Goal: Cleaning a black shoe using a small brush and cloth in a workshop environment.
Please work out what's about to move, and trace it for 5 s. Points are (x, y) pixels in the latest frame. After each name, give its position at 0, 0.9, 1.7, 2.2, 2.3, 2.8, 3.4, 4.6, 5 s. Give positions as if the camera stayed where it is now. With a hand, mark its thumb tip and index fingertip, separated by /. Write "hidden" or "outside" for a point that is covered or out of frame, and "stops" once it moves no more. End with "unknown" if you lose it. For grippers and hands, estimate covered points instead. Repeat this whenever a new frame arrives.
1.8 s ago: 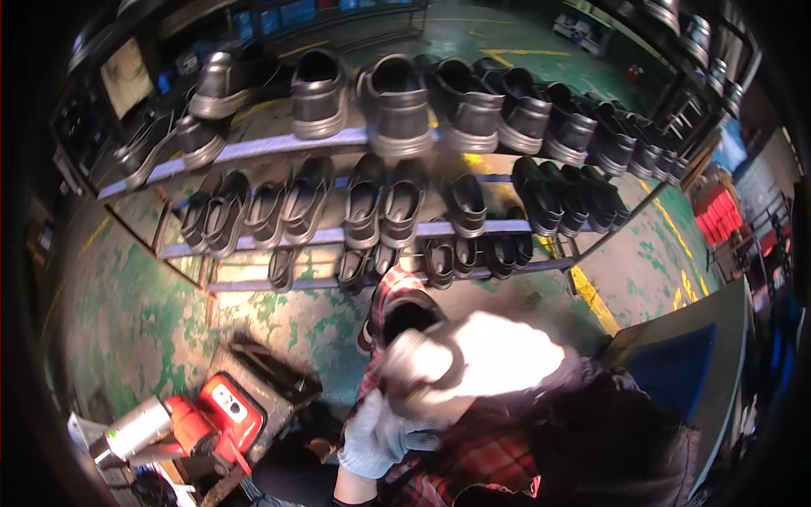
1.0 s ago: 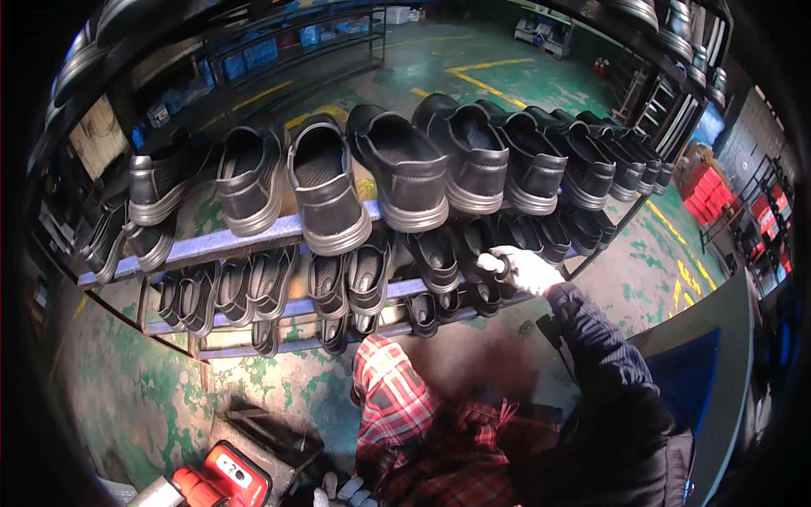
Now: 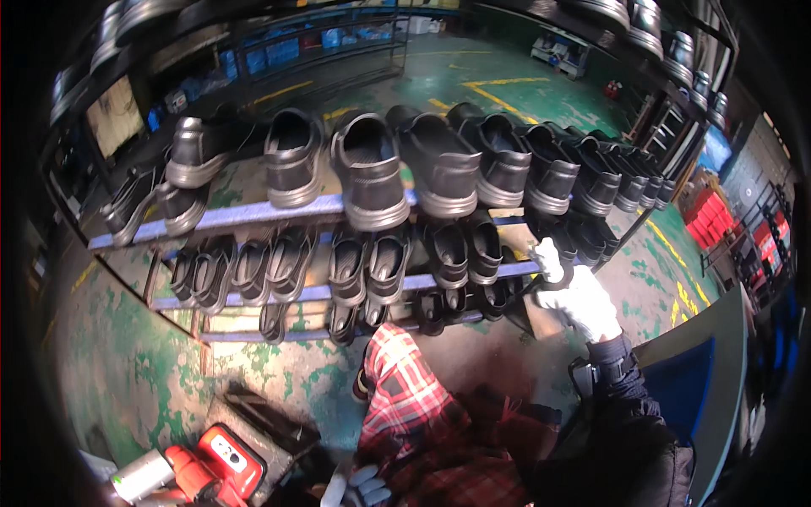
black slip-on shoe: (532, 292) (275, 478) (230, 468) (227, 477) (233, 483) outside outside stops
small cloth-wrapped brush with gray pad: (551, 269) (251, 369) (205, 393) (195, 399) (202, 410) (300, 462) (323, 503) (331, 494) (335, 491)
left hand: (333, 473)/(348, 458) outside/(291, 501) outside/(261, 495) outside/(265, 494) outside/(271, 502) outside outside outside outside
right hand: (537, 297)/(543, 285) (259, 392)/(249, 383) (195, 396)/(194, 399) (181, 395)/(182, 396) (186, 409)/(188, 410) (286, 462)/(288, 466) outside/(332, 504) outside/(333, 499) (353, 506)/(339, 496)

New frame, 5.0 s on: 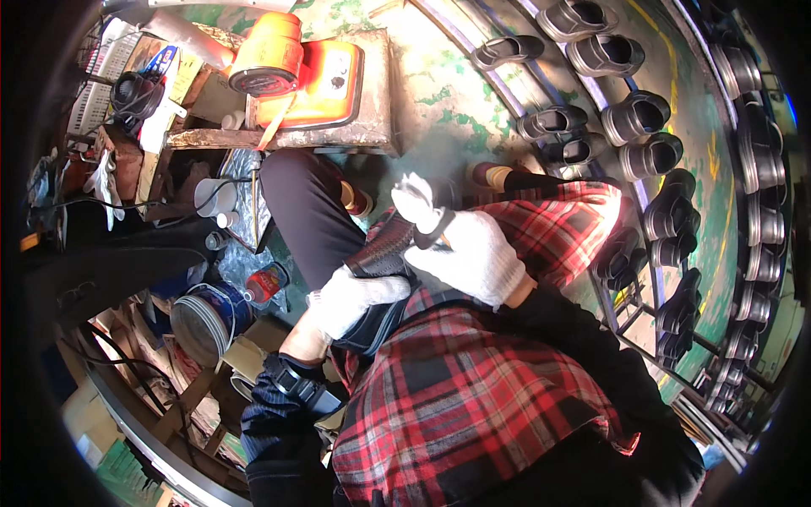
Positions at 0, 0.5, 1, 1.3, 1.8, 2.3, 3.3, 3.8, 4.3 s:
black slip-on shoe: (387, 269) (394, 264) (378, 249) (379, 262) (376, 273) (367, 288) (372, 296) (372, 291) (378, 275)
small cloth-wrapped brush with gray pad: (427, 221) (448, 211) (479, 176) (463, 189) (491, 165) (456, 172) (388, 271) (408, 211) (504, 193)
left hand: (397, 295)/(404, 276) (383, 290)/(399, 283) (399, 291)/(394, 271) (379, 358)/(384, 333) (350, 337)/(288, 287) (352, 339)/(285, 293) (362, 352)/(290, 294) (360, 354)/(288, 296) (339, 357)/(289, 304)
right hand: (419, 254)/(421, 230) (431, 248)/(432, 212) (470, 161)/(450, 164) (452, 184)/(435, 186) (486, 158)/(464, 161) (415, 206)/(411, 195) (413, 286)/(419, 283) (423, 251)/(405, 235) (494, 173)/(484, 182)

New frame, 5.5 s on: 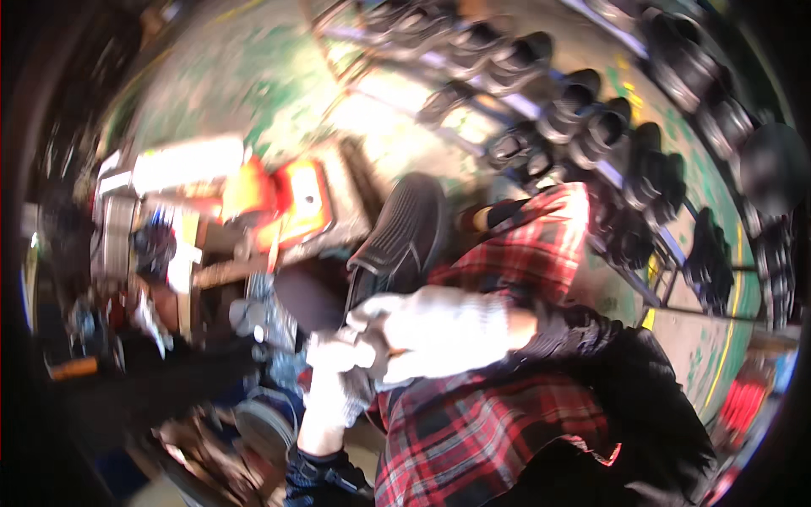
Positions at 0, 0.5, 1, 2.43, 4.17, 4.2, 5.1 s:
black slip-on shoe: (395, 253) (649, 270) (686, 228) (699, 191) hidden hidden hidden
black slip-on shoe: (701, 257) (701, 257) (701, 257) (669, 269) (354, 253) (353, 247) (365, 275)
small cloth-wrapped brush with gray pad: (361, 355) (608, 309) (675, 252) (716, 265) (422, 142) (419, 139) (397, 187)
left hand: (349, 345)/(361, 327) (519, 272)/(525, 272) (395, 240)/(421, 255) (448, 286)/(465, 279) (328, 321)/(342, 276) (323, 313)/(337, 273) (358, 334)/(376, 308)
right hand: (393, 365)/(399, 347) (615, 336)/(616, 311) (681, 259)/(681, 256) (685, 263)/(693, 255) (418, 142)/(404, 142) (417, 139)/(403, 139) (391, 192)/(387, 191)

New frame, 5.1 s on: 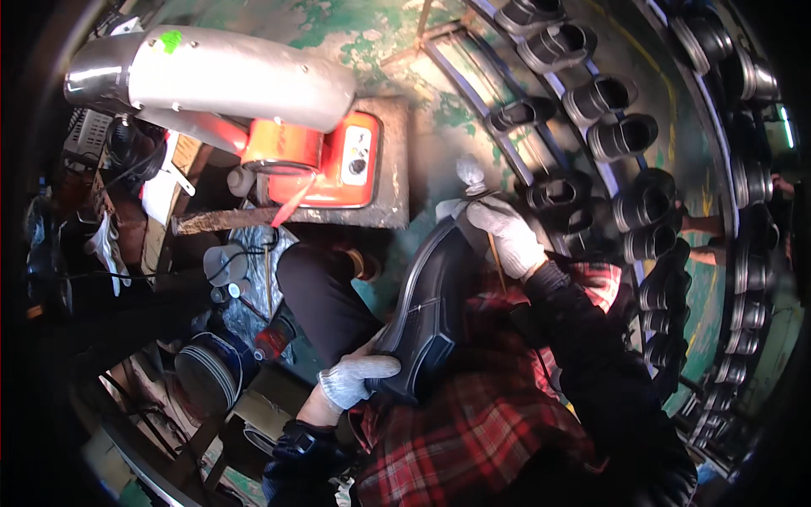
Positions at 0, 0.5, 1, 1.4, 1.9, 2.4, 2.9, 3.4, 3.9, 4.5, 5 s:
black slip-on shoe: (428, 311) (421, 351) (406, 368) (406, 364) (411, 367) (402, 367) (398, 370) (407, 369) (399, 370) (407, 370) (393, 370)
small cloth-wrapped brush with gray pad: (478, 209) (514, 277) (454, 284) (447, 282) (444, 289) (440, 290) (444, 296) (444, 295) (448, 294) (445, 299) (452, 295)
left hand: (393, 366)/(402, 326) (406, 410)/(401, 355) (383, 408)/(373, 367) (390, 395)/(371, 348) (395, 365)/(398, 357) (372, 365)/(373, 363) (354, 381)/(351, 366) (390, 373)/(386, 364) (359, 373)/(359, 368) (384, 369)/(383, 362) (322, 363)/(318, 359)
right hand: (472, 213)/(461, 205) (496, 304)/(489, 297) (441, 301)/(433, 297) (439, 283)/(427, 281) (434, 296)/(427, 290) (428, 296)/(422, 292) (431, 305)/(427, 299) (431, 310)/(430, 303) (431, 305)/(431, 291) stops

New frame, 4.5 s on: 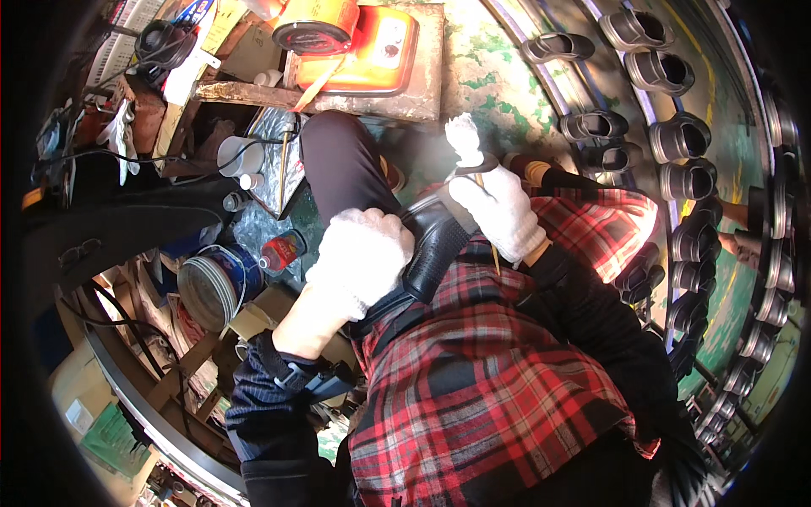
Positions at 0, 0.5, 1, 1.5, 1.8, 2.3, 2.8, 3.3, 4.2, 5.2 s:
black slip-on shoe: (421, 256) (404, 260) (419, 260) (407, 265) (402, 261) (388, 271) (384, 276) (390, 271) (383, 275) (389, 270)
small cloth-wrapped brush with gray pad: (474, 175) (482, 176) (480, 180) (483, 181) (486, 183) (448, 214) (423, 244) (422, 238) (423, 259) (434, 235)
left hand: (395, 251)/(394, 242) (324, 238)/(319, 234) (395, 253)/(400, 240) (360, 258)/(354, 251) (403, 337)/(400, 306) (421, 262)/(427, 265) (433, 276)/(438, 274) (423, 291)/(431, 264) (427, 283)/(434, 274) (425, 293)/(435, 268)
right hand: (455, 186)/(457, 173) (459, 189)/(464, 175) (460, 192)/(464, 178) (463, 196)/(468, 182) (464, 194)/(470, 181) (447, 220)/(441, 204) (433, 244)/(444, 224) (431, 243)/(441, 227) (446, 248)/(446, 238) (437, 243)/(448, 224)

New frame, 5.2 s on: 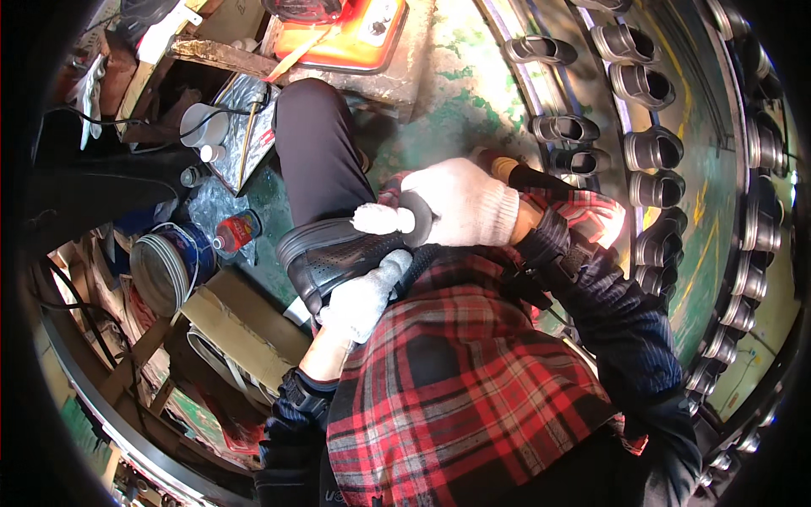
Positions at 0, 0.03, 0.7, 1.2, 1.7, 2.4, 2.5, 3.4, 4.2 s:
black slip-on shoe: (352, 256) (353, 256) (358, 252) (354, 251) (327, 262) (347, 251) (333, 259) (348, 254) (337, 259)
small cloth-wrapped brush with gray pad: (405, 219) (404, 221) (401, 156) (404, 223) (356, 218) (404, 194) (361, 215) (389, 215) (369, 212)
left hand: (389, 281)/(400, 256) (390, 281)/(401, 255) (398, 274)/(395, 256) (401, 282)/(393, 268) (407, 267)/(403, 258) (354, 277)/(353, 265) (363, 288)/(365, 282) (370, 293)/(369, 280) (371, 308)/(370, 291)
right hand: (408, 229)/(421, 209) (407, 228)/(421, 209) (381, 202)/(388, 212) (413, 236)/(432, 222) (369, 258)/(383, 245) (395, 234)/(387, 216) (365, 258)/(362, 237) (394, 252)/(388, 234) (374, 263)/(371, 247)

